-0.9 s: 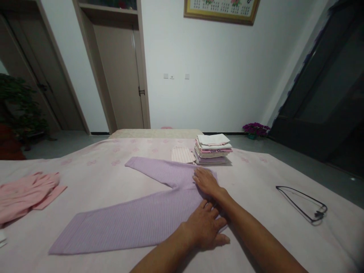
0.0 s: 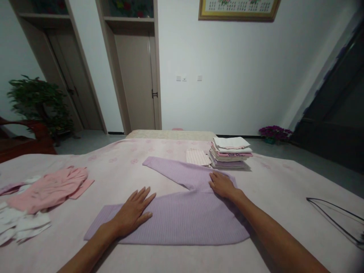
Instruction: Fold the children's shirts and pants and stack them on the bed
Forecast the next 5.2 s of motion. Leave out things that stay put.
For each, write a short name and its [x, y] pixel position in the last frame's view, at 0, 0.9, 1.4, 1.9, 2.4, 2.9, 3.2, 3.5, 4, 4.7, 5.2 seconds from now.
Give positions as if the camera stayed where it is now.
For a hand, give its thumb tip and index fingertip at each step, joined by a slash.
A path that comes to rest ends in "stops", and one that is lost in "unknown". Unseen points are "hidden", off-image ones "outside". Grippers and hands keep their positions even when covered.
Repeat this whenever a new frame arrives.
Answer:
lilac ribbed children's pants: [188, 206] [178, 201] [176, 210] [183, 211] [179, 212] [180, 213] [175, 216] [177, 215] [179, 216] [183, 189] [184, 190]
left hand: [151, 214]/[156, 195] [146, 203]/[150, 191] [133, 189]/[133, 181] [142, 181]/[140, 181] [97, 206]/[98, 198] [118, 204]/[113, 207] [103, 208]/[99, 209] [97, 222]/[94, 223] [112, 207]/[108, 209] [128, 187]/[123, 185] [130, 190]/[126, 187]
right hand: [211, 181]/[211, 177] [185, 168]/[182, 167] [189, 226]/[186, 225] [213, 210]/[208, 210] [213, 210]/[208, 210] [216, 208]/[211, 207] [229, 198]/[225, 196] unknown

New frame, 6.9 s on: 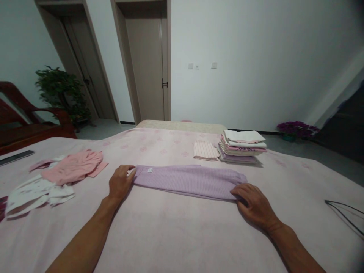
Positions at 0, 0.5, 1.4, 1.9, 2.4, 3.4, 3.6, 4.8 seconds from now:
left hand: [136, 171]/[135, 169] [154, 186]/[154, 187] [133, 169]/[133, 170] [137, 169]/[135, 169] [137, 166]/[135, 170] [136, 168]/[132, 172] stops
right hand: [242, 201]/[233, 194] [228, 197]/[223, 194] [241, 201]/[229, 194] [242, 186]/[241, 178] [243, 182]/[245, 178] [241, 180]/[242, 174] [244, 179]/[244, 174] [212, 197]/[212, 200]

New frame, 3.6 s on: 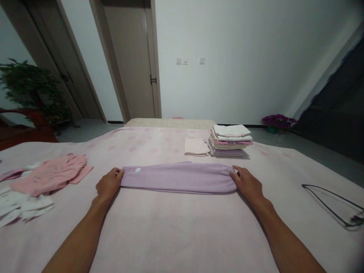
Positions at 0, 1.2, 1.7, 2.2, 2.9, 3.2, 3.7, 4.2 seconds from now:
left hand: [124, 170]/[121, 174] [123, 169]/[121, 172] [133, 168]/[135, 167] [148, 179]/[146, 168] [142, 177]/[141, 167] [141, 177]/[140, 168] [180, 160]/[179, 161] [192, 162]/[189, 163]
right hand: [233, 172]/[233, 167] [203, 192]/[203, 195] [205, 193]/[202, 195] [215, 175]/[213, 167] [212, 177]/[210, 167] [206, 180]/[204, 170] [216, 176]/[212, 171] [217, 177]/[213, 172]

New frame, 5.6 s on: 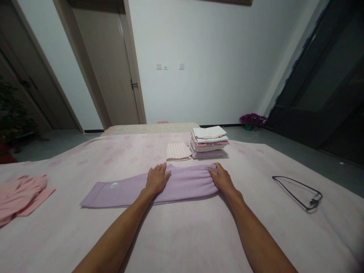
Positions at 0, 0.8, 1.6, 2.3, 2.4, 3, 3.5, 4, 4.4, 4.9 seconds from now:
lilac ribbed children's pants: [168, 187] [152, 188] [152, 188] [152, 188] [152, 188] [152, 188] [152, 188] [152, 188] [156, 189] [157, 188]
left hand: [169, 172]/[166, 164] [177, 186]/[179, 175] [140, 196]/[141, 182] [134, 198]/[140, 191] [156, 202]/[163, 195] [203, 219]/[204, 196] [199, 215]/[201, 205] [109, 183]/[113, 183] [95, 188]/[91, 191] [94, 186]/[91, 190]
right hand: [210, 170]/[211, 168] [195, 180]/[195, 169] [184, 193]/[179, 182] [198, 170]/[196, 168] [196, 168]/[196, 165] [191, 167]/[193, 167] [189, 178]/[186, 170] [189, 179]/[187, 172] stops

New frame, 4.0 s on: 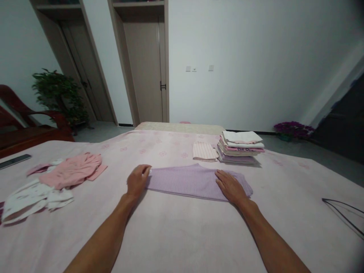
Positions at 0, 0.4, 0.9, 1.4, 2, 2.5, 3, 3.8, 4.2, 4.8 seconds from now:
lilac ribbed children's pants: [190, 182] [188, 183] [188, 182] [189, 181] [189, 180] [189, 180] [189, 180] [203, 181] stops
left hand: [149, 169]/[151, 170] [137, 171]/[133, 174] [136, 170]/[133, 173] [138, 170]/[133, 176] [140, 168]/[135, 175] [142, 171]/[136, 174] [140, 174]/[140, 173] [175, 184]/[170, 176] [175, 181]/[171, 178] [174, 179]/[173, 176]
right hand: [217, 181]/[215, 174] [218, 181]/[215, 175] [219, 181]/[215, 175] [208, 189]/[206, 188] [200, 193]/[200, 198] [201, 196]/[200, 200] [201, 194]/[199, 198] [175, 176]/[174, 179] [173, 181]/[174, 179] [175, 176]/[174, 177]

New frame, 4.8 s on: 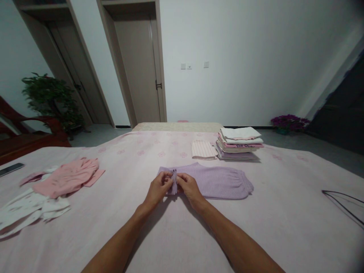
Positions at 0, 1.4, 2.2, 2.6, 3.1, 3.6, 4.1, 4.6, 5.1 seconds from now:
lilac ribbed children's pants: [204, 181] [210, 178] [215, 183] [215, 183] [215, 182] [214, 183] [197, 180] [181, 178] [178, 179]
left hand: [173, 180]/[172, 177] [178, 191]/[186, 174] [187, 194]/[200, 187] [188, 195]/[200, 189] [194, 194]/[198, 190] [192, 171]/[188, 174] [174, 167]/[173, 168] [161, 172]/[161, 166] [171, 179]/[168, 168]
right hand: [174, 177]/[173, 178] [224, 162]/[219, 155] [246, 183]/[240, 173] [248, 186]/[242, 174] [248, 186]/[245, 173] [238, 180]/[243, 178] [221, 177]/[225, 172] [199, 171]/[199, 164] [187, 182]/[186, 171]

